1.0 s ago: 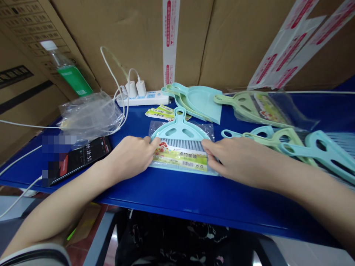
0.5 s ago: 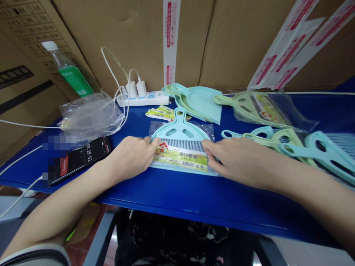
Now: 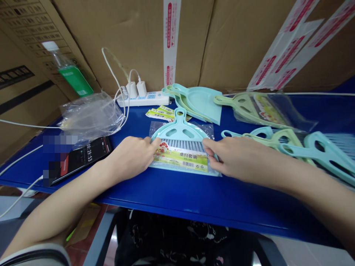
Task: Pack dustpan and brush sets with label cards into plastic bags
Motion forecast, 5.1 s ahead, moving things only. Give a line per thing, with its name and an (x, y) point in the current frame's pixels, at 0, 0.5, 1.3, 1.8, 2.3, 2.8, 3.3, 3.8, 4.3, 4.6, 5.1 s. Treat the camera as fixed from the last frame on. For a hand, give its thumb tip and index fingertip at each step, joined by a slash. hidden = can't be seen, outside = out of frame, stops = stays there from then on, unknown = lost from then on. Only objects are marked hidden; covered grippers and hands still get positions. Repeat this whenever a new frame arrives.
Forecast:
light blue dustpan and brush set in clear bag with label card: (181, 147) (181, 148) (179, 143) (179, 142) (176, 133) (180, 122) (180, 110) (183, 109) (192, 103) (203, 103) (224, 93)
left hand: (148, 151)/(150, 149) (148, 150)/(151, 149) (151, 143)/(151, 138) (162, 136)/(165, 125) (158, 128)/(168, 119) (154, 123)/(160, 113) (160, 122)/(156, 115) (170, 125)/(159, 118) (174, 133)/(166, 112) (173, 140)/(173, 118) (171, 144)/(178, 130)
right hand: (212, 155)/(214, 160) (211, 151)/(212, 154) (183, 169)/(174, 165) (181, 170)/(167, 159) (188, 148)/(173, 137) (200, 122)/(198, 103) (199, 121)/(221, 80) (199, 116)/(222, 83) (200, 113)/(194, 114) (216, 97)/(208, 92) (236, 86)/(230, 78)

